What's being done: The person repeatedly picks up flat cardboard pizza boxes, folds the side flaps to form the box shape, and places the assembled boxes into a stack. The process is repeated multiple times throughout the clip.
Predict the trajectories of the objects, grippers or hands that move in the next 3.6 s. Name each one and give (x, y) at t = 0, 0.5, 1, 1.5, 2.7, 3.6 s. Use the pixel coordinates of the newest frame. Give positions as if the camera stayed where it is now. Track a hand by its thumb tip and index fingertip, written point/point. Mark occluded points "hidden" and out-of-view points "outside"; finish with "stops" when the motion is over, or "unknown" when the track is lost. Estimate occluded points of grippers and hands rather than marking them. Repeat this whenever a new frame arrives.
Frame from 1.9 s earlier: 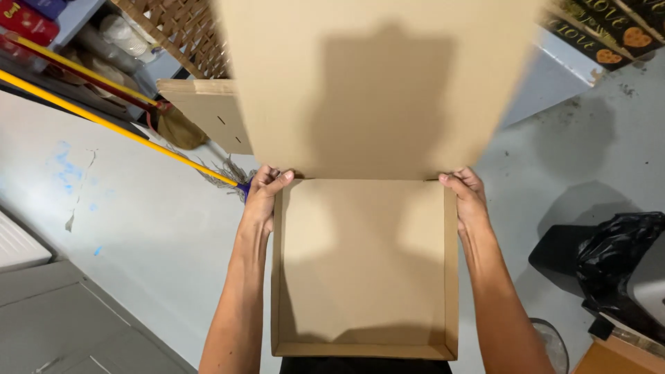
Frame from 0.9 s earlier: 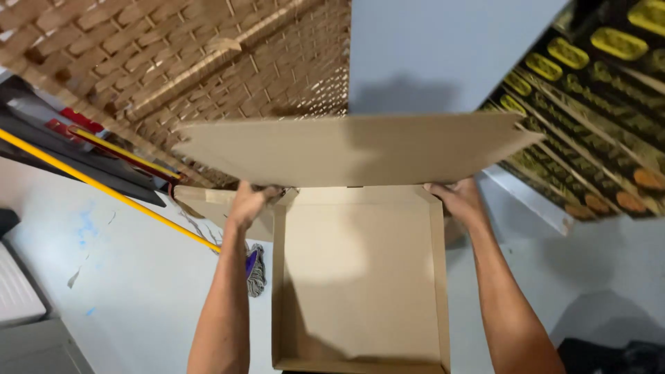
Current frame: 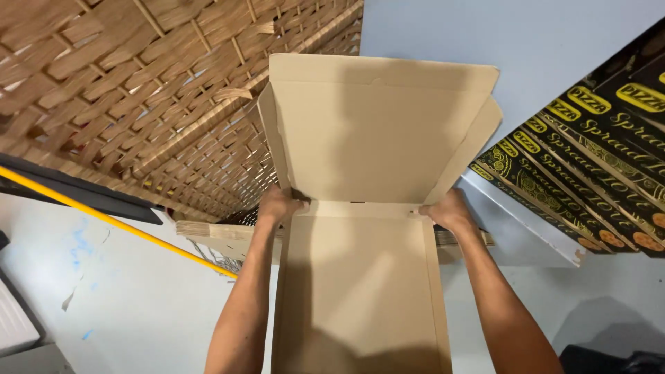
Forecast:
cardboard pizza box: (362, 213) (363, 210) (361, 210) (358, 276) (351, 291) (357, 221)
left hand: (309, 204)/(292, 197) (285, 198)/(279, 200) (293, 191)/(287, 210) (291, 228)/(287, 237) outside/(277, 303) (292, 281)/(259, 245)
right hand: (419, 209)/(426, 194) (431, 202)/(434, 198) (435, 209)/(431, 210) (430, 230)/(433, 241) outside/(428, 315) (413, 283)/(446, 264)

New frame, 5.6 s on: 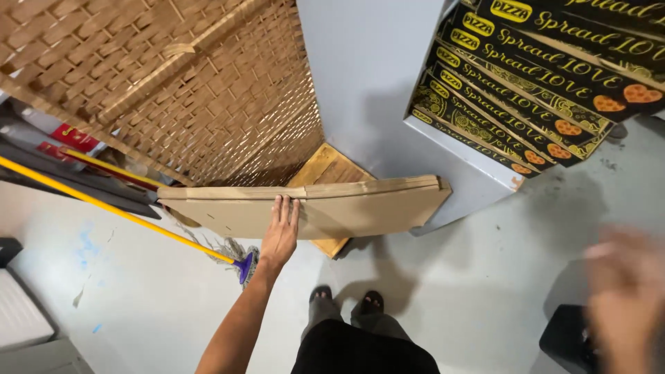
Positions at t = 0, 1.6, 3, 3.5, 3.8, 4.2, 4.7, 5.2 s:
cardboard pizza box: (312, 216) (301, 214) (307, 278) (317, 297) (310, 301) (313, 301) (304, 313) (306, 320)
left hand: (284, 228)/(295, 200) (282, 206)/(288, 198) (216, 300)/(209, 305) (235, 359)/(225, 348) outside/(227, 360) outside outside outside
right hand: (592, 256)/(589, 256) outside (390, 341)/(387, 336) (390, 370)/(398, 350) outside/(394, 360) outside outside outside

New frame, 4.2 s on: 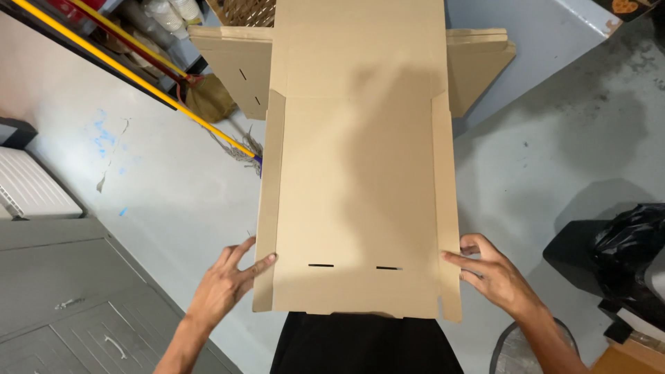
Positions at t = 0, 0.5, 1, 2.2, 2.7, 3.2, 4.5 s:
cardboard pizza box: (359, 151) (354, 152) (356, 158) (362, 115) (361, 117) (359, 125) (358, 139)
left hand: (255, 272)/(274, 255) (248, 266)/(262, 252) (278, 260)/(274, 261) (300, 251)/(297, 248) (291, 244)/(284, 249) (296, 235)/(281, 232) (327, 255)/(314, 252)
right hand: (464, 274)/(442, 259) (457, 270)/(447, 271) (422, 268)/(429, 269) (419, 256)/(424, 255) (416, 255)/(428, 268) (399, 247)/(425, 242) (375, 258)/(390, 257)

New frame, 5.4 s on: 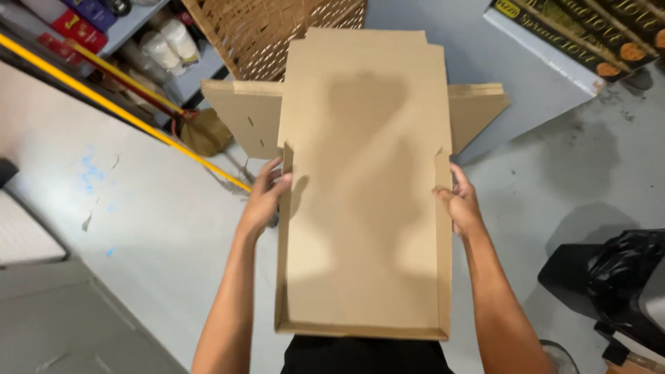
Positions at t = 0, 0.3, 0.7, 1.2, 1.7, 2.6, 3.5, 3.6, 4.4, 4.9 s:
cardboard pizza box: (365, 185) (373, 184) (373, 177) (372, 166) (379, 104) (381, 59) (380, 51) (379, 56) (380, 69) (378, 78)
left hand: (285, 180)/(279, 163) (305, 166)/(316, 160) (305, 165)/(305, 157) (300, 165)/(295, 158) (317, 100)/(308, 87) (317, 53)/(312, 43) (318, 28)/(301, 39) (319, 39)/(308, 41) (311, 49)/(308, 66) (311, 38)/(312, 43)
right hand: (436, 193)/(446, 166) (444, 183)/(440, 174) (445, 178)/(443, 167) (437, 170)/(442, 164) (440, 110)/(447, 102) (440, 55)/(448, 39) (437, 35)/(449, 36) (437, 53)/(445, 54) (441, 60)/(442, 70) (434, 60)/(439, 75)

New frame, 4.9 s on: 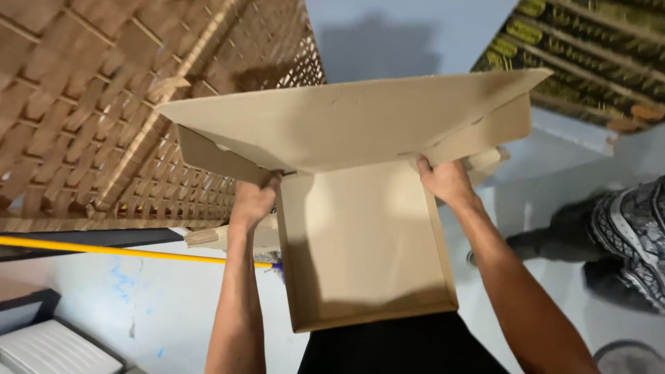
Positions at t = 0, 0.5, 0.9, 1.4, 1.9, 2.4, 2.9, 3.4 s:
cardboard pizza box: (361, 187) (358, 197) (357, 197) (362, 247) (361, 249) (364, 205) (361, 177) (362, 185)
left hand: (277, 175)/(281, 174) (278, 180)/(278, 181) (271, 189)/(277, 194) (262, 207)/(278, 183) (281, 313)/(280, 267) (313, 296)/(299, 248) (310, 256)/(299, 233) (307, 252)/(288, 228)
right hand: (417, 149)/(426, 157) (429, 159)/(432, 168) (424, 159)/(428, 156) (435, 186)/(436, 174) (455, 324)/(445, 268) (433, 282)/(447, 231) (426, 245)/(436, 211) (432, 242)/(447, 210)

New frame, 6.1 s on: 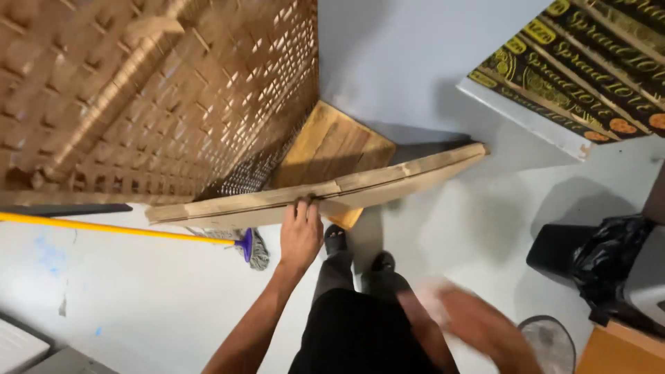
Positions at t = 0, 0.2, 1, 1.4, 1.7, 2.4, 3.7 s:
cardboard pizza box: (327, 202) (330, 202) (376, 214) (328, 213) (376, 269) (383, 310) (392, 342)
left hand: (317, 220)/(317, 201) (316, 211)/(316, 202) (266, 278)/(280, 264) outside outside/(279, 358) (303, 373)/(293, 353) outside
right hand: (454, 306)/(437, 297) (432, 332)/(424, 318) (436, 324)/(441, 316) (442, 312)/(445, 274) (473, 360)/(462, 340) (457, 357)/(462, 332) outside

